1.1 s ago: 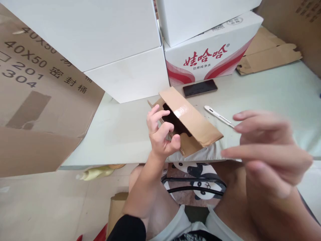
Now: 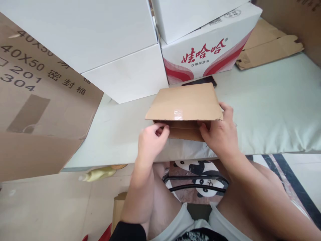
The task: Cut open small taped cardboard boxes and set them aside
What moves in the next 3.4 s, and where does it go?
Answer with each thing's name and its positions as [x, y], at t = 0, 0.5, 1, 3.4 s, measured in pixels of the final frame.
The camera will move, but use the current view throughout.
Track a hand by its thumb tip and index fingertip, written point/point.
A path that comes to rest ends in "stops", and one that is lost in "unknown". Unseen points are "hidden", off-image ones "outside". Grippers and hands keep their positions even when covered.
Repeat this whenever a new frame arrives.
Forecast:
small brown cardboard box: [185, 112] [178, 118] [186, 127] [199, 122]
left hand: [167, 126]/[168, 131] [134, 110]/[142, 115] [142, 113]/[152, 116] [166, 116]/[153, 111]
right hand: [202, 124]/[202, 115] [193, 131]/[193, 122] [219, 124]/[215, 105] [226, 103]/[221, 104]

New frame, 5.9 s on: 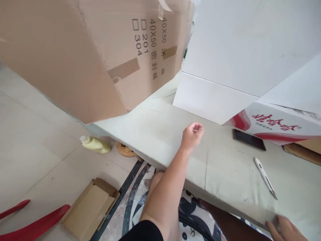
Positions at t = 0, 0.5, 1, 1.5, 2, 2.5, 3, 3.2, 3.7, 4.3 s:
left hand: [202, 129]/[202, 129] [178, 119]/[182, 122] [179, 119]/[193, 116] [184, 120]/[200, 121] [180, 122]/[187, 124] [179, 121]/[181, 127] [170, 119]/[172, 127] [165, 120]/[167, 128] [160, 120]/[163, 125] [144, 121]/[147, 126]

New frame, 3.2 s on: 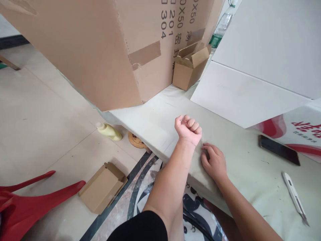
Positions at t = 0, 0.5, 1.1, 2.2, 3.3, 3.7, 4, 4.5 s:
small brown cardboard box: [191, 67] [191, 67] [186, 66] outside outside outside [319, 174] outside
left hand: [183, 115]/[185, 124] [178, 114]/[181, 120] [161, 113]/[164, 119] [257, 118]/[255, 119] [282, 142]/[259, 127] [269, 141]/[263, 139] [252, 127]/[246, 124] [247, 139]/[254, 155]
right hand: [204, 153]/[200, 149] [193, 100]/[188, 94] [184, 88]/[180, 79] outside outside [318, 217]/[311, 190] [277, 194]/[288, 177] outside/[308, 182]

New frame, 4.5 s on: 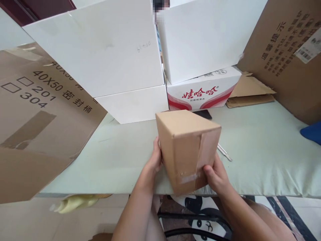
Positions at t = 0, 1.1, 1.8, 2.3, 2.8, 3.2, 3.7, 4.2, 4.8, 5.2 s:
white utility knife: [223, 151] [213, 141] [257, 145] [229, 176] [225, 181] [216, 185] [213, 187] [216, 190] [218, 193] [223, 197]
small brown cardboard box: [187, 149] [185, 148] [192, 150] [193, 151] [191, 151] [190, 151] [190, 151] [191, 151] stops
left hand: [160, 136]/[175, 142] [178, 149]/[181, 142] [185, 157]/[188, 146] [195, 162]/[188, 144] [194, 161]/[189, 144] [193, 161]/[190, 145] [194, 161]/[190, 146] [194, 161]/[190, 146] [194, 161]/[189, 145] [192, 160]/[188, 145]
right hand: [203, 163]/[197, 144] [210, 149]/[209, 137] [237, 142]/[247, 143] [210, 163]/[203, 158] [206, 165]/[206, 159] [204, 168]/[203, 169] [203, 170]/[201, 174] [204, 172]/[205, 178] [206, 174]/[208, 183] [207, 175]/[208, 182]

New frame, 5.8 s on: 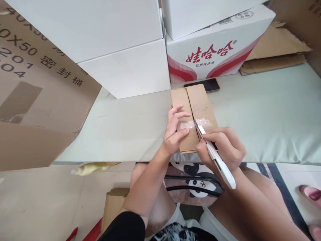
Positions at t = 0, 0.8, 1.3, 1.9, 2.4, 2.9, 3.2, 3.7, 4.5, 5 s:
white utility knife: [215, 155] [218, 156] [227, 165] [224, 117] hidden hidden hidden hidden hidden hidden
small brown cardboard box: [193, 118] [194, 118] [193, 118] [197, 118] [202, 117] [206, 128] [207, 133] [208, 134] [209, 135] [205, 134]
left hand: [191, 130]/[190, 118] [188, 129]/[186, 119] [189, 128]/[187, 121] [191, 129]/[187, 117] [197, 129]/[194, 117] [149, 125]/[158, 109] [170, 146]/[175, 127] [175, 150]/[172, 127] [179, 155]/[183, 131] [176, 148]/[165, 122]
right hand: [205, 138]/[202, 142] [206, 138]/[205, 145] [212, 145]/[213, 151] [219, 120]/[221, 111] [223, 124]/[221, 117] [259, 118]/[239, 131] [248, 117]/[233, 125] [246, 113]/[234, 120] [245, 113]/[234, 121] [243, 114]/[237, 113]

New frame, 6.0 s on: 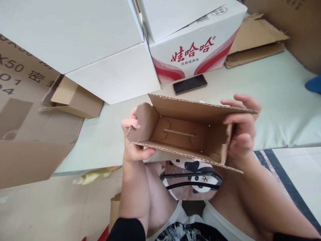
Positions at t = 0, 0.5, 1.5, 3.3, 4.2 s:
small brown cardboard box: [187, 133] [198, 127] [172, 115] [189, 97] [175, 101]
left hand: [158, 160]/[139, 130] [159, 146]/[148, 106] [144, 111]/[149, 111] [150, 115]/[141, 101] [130, 124]/[137, 109]
right hand: [245, 137]/[221, 127] [290, 99]/[248, 112] [200, 121]/[205, 104] unknown

